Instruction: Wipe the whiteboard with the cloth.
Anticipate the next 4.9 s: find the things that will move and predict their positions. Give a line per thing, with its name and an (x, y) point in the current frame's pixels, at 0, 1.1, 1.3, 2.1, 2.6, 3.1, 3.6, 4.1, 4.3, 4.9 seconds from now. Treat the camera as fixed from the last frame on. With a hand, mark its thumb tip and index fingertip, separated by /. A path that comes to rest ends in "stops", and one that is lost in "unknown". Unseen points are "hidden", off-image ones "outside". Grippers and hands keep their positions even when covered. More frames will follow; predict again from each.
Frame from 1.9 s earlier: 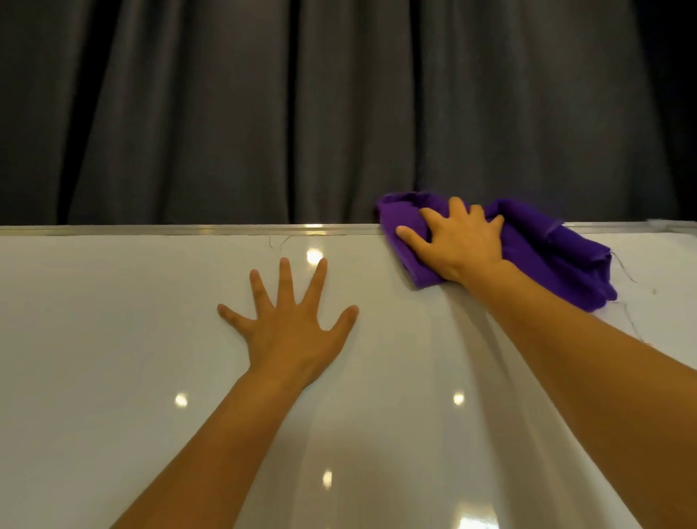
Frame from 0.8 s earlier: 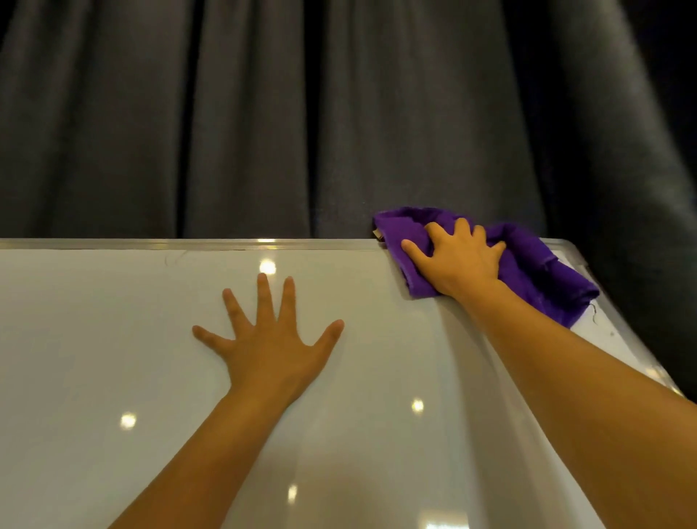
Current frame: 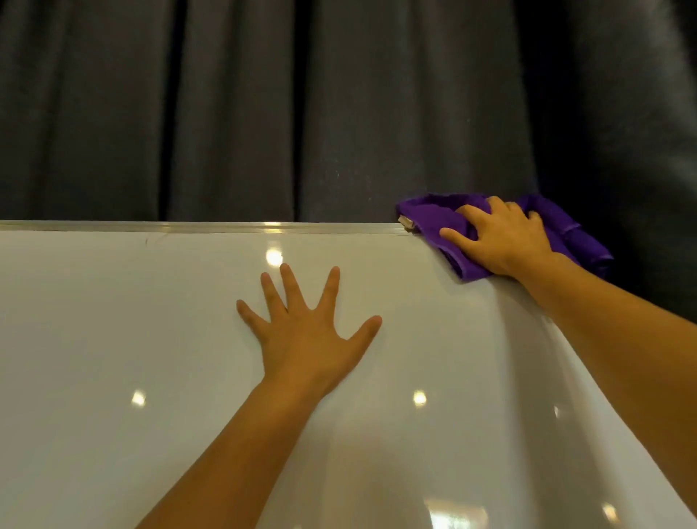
purple cloth: (503, 233) (650, 371) (656, 363) (599, 342) (649, 405) outside (605, 337) outside outside (592, 324)
left hand: (373, 317)/(326, 261) (536, 486)/(445, 366) (542, 491)/(459, 373) (537, 490)/(445, 373) outside/(474, 418) outside outside outside outside outside
right hand: (443, 231)/(461, 212) (563, 359)/(620, 297) (560, 343)/(627, 260) (536, 311)/(565, 260) (574, 359)/(628, 320) outside (569, 312)/(610, 266) outside outside (574, 268)/(579, 269)

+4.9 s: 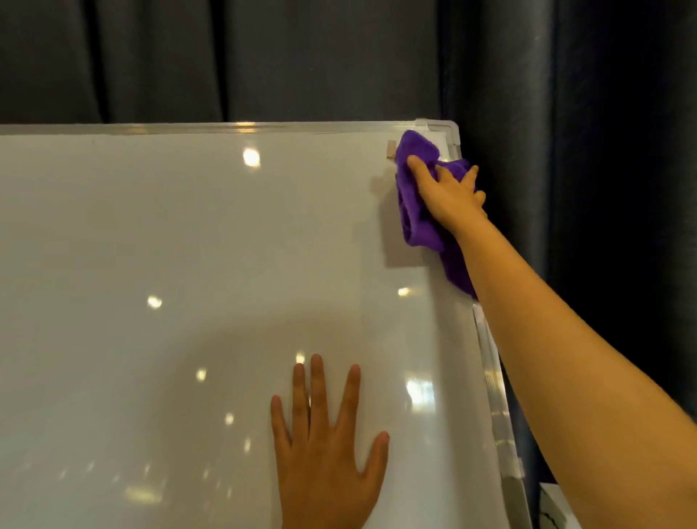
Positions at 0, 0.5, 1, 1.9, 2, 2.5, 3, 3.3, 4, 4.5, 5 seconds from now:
purple cloth: (433, 204) (441, 303) (467, 488) outside outside outside outside outside outside outside outside
left hand: (378, 436)/(347, 373) (377, 429)/(347, 367) (371, 451)/(339, 381) outside/(344, 516) outside outside outside outside outside outside outside
right hand: (415, 164)/(438, 166) (416, 270)/(460, 245) (424, 454)/(463, 415) outside outside outside outside outside outside outside outside

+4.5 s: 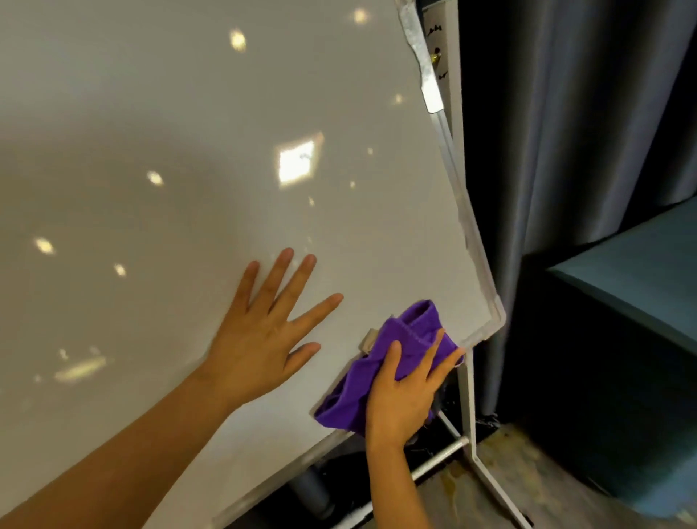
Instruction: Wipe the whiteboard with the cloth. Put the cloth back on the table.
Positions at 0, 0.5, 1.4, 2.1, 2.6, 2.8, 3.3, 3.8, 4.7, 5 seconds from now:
purple cloth: (389, 369) (376, 355) (264, 428) (293, 443) (292, 462) (282, 487) (288, 507) (283, 418) hidden hidden
left hand: (321, 335)/(329, 282) (263, 374)/(282, 322) (171, 411)/(205, 363) (238, 505)/(290, 447) (233, 521)/(270, 473) (234, 526)/(248, 498) (231, 456)/(247, 455) (183, 356)/(216, 342) unknown
right hand: (396, 344)/(443, 331) (383, 329)/(426, 322) (272, 397)/(330, 385) (284, 460)/(330, 400) (311, 485)/(302, 440) (310, 479)/(300, 452) (333, 463)/(306, 443) (342, 344)/(317, 331) unknown

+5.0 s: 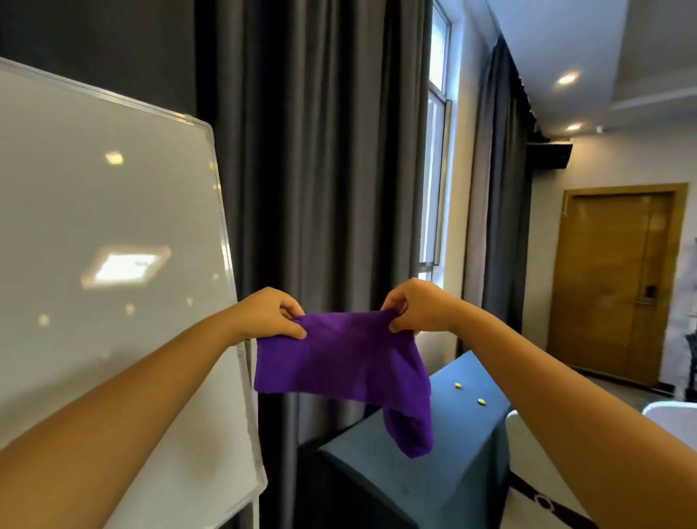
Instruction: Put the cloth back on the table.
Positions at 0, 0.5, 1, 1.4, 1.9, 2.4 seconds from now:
purple cloth: (351, 362) (452, 355) (425, 353) (423, 365) (417, 403) (412, 442)
left hand: (309, 331)/(310, 324) (411, 335)/(414, 327) (397, 339)/(398, 333) (398, 355)/(398, 349) (396, 399)/(394, 395) (385, 440)/(387, 438)
right hand: (393, 327)/(382, 319) (482, 321)/(470, 315) (448, 332)/(441, 328) (441, 347)/(434, 345) (431, 384)/(423, 386) (423, 422)/(414, 426)

